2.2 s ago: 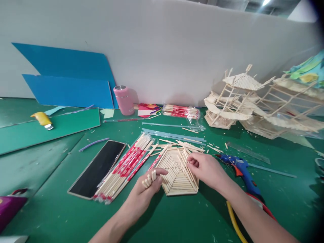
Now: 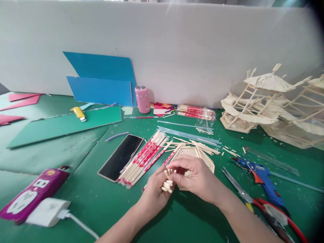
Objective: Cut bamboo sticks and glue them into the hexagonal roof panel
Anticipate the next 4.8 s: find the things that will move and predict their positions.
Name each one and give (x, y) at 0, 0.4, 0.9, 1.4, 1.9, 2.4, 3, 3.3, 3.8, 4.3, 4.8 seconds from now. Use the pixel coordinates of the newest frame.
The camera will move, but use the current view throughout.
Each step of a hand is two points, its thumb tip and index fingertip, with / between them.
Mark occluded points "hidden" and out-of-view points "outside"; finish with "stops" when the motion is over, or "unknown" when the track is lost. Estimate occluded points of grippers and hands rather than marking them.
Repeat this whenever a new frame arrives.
bundle of short bamboo sticks: (168, 184) (168, 184) (165, 175) (165, 175) (163, 169) (170, 166) (172, 167) (173, 169) (171, 167) (160, 159) (185, 156)
hexagonal bamboo roof panel: (193, 166) (193, 166) (193, 166) (193, 166) (193, 166) (194, 168) (190, 171) (190, 172) (190, 172) (188, 173) (194, 168)
short bamboo stick: hidden hidden hidden hidden hidden hidden hidden hidden (211, 147) (205, 152) (203, 150)
left hand: (175, 180)/(177, 186) (175, 179)/(181, 183) (176, 175)/(181, 180) (176, 173)/(176, 185) (173, 161)/(175, 171) (178, 158)/(180, 165) (181, 161)/(183, 169) (181, 162)/(184, 170) (179, 160)/(182, 168) (170, 152)/(172, 157) (189, 160)/(189, 165)
right hand: (171, 177)/(165, 172) (175, 179)/(163, 169) (189, 169)/(180, 158) (211, 154)/(207, 149) (205, 160)/(204, 160) (210, 160)/(207, 161) (204, 155)/(205, 156) (201, 154)/(201, 150) (206, 147)/(212, 152) (195, 167)/(205, 175) (201, 157)/(206, 166)

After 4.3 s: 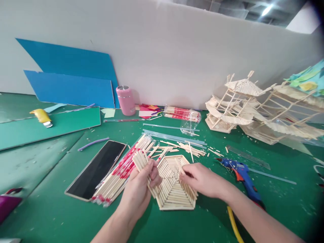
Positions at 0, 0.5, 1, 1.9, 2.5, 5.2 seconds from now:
bundle of short bamboo sticks: (144, 169) (177, 165) (188, 161) (183, 161) (178, 164) (178, 164)
hexagonal bamboo roof panel: (175, 182) (182, 174) stops
red and clear chopstick wrapper: (154, 170) (154, 170) (154, 170) (154, 170) (155, 166) (163, 143)
short bamboo stick: (192, 156) (192, 155) (194, 159) (196, 180) (193, 173) (193, 173)
left hand: (156, 161)/(157, 166) (176, 167)/(176, 172) (175, 163)/(181, 164) (178, 163)/(173, 160) (151, 165)/(146, 169) (152, 155)/(149, 164)
right hand: (183, 174)/(192, 181) (188, 162)/(194, 170) (187, 164)/(190, 171) (189, 173)/(187, 159) (189, 171)/(188, 156) unknown

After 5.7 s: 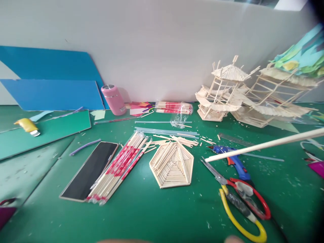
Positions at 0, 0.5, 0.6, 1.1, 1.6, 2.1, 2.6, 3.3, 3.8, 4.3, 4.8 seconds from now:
long bamboo chopstick: hidden (213, 159) (212, 158) (184, 161) (133, 157) (139, 165) (155, 154) (158, 152) (163, 158) (167, 161) (167, 176)
long bamboo chopstick: hidden (215, 161) (214, 160) (186, 162) (191, 141) hidden hidden (141, 167) stops
short bamboo stick: (183, 163) (183, 163) (183, 163) (183, 163) (183, 163) (183, 163) (183, 163) (182, 160) (172, 170) (180, 164) (184, 155)

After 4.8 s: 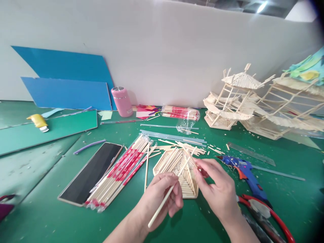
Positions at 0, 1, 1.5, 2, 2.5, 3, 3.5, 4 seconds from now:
long bamboo chopstick: (174, 185) (188, 157) (202, 149) (208, 160) stops
short bamboo stick: (194, 163) (189, 168) (197, 164) (200, 173) stops
left hand: (178, 177)/(178, 194) (188, 178)/(196, 192) (190, 181)/(192, 196) (190, 185)/(192, 196) (189, 187)/(191, 196) (185, 182)/(191, 195) (186, 184)/(193, 195) (183, 180)/(194, 194)
right hand: (197, 172)/(193, 163) (186, 175)/(182, 180) (188, 178)/(180, 173) (197, 167)/(191, 169) (200, 164)/(194, 168) (202, 162)/(196, 167) stops

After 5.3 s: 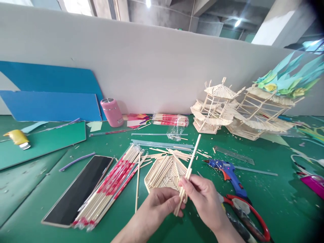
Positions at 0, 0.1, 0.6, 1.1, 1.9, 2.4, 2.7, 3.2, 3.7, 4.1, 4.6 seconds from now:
long bamboo chopstick: (188, 173) (186, 174) (184, 189) (193, 219) (189, 170) (188, 169) (186, 166) (186, 164) (186, 167) (186, 181) (194, 184)
short bamboo stick: (184, 192) (182, 193) (182, 213) (183, 190) (190, 189) (186, 183) (184, 180) (183, 180) (181, 185) (182, 202) (188, 200)
left hand: (184, 196)/(189, 207) (182, 194)/(188, 206) (179, 192)/(184, 200) (170, 177)/(178, 171) (187, 192)/(191, 206) (185, 188)/(191, 200) (181, 185)/(188, 197) (182, 185)/(186, 198) (184, 184)/(189, 201) (191, 196)/(192, 210) (192, 203)/(194, 221)
right hand: (182, 181)/(183, 196) (180, 183)/(183, 201) (180, 186)/(179, 203) (187, 213)/(192, 240) (192, 173)/(183, 175) (187, 169)/(180, 170) (185, 166)/(178, 169) (184, 168)/(178, 170) (182, 173)/(178, 182) (184, 178)/(186, 194) (187, 193)/(193, 213)

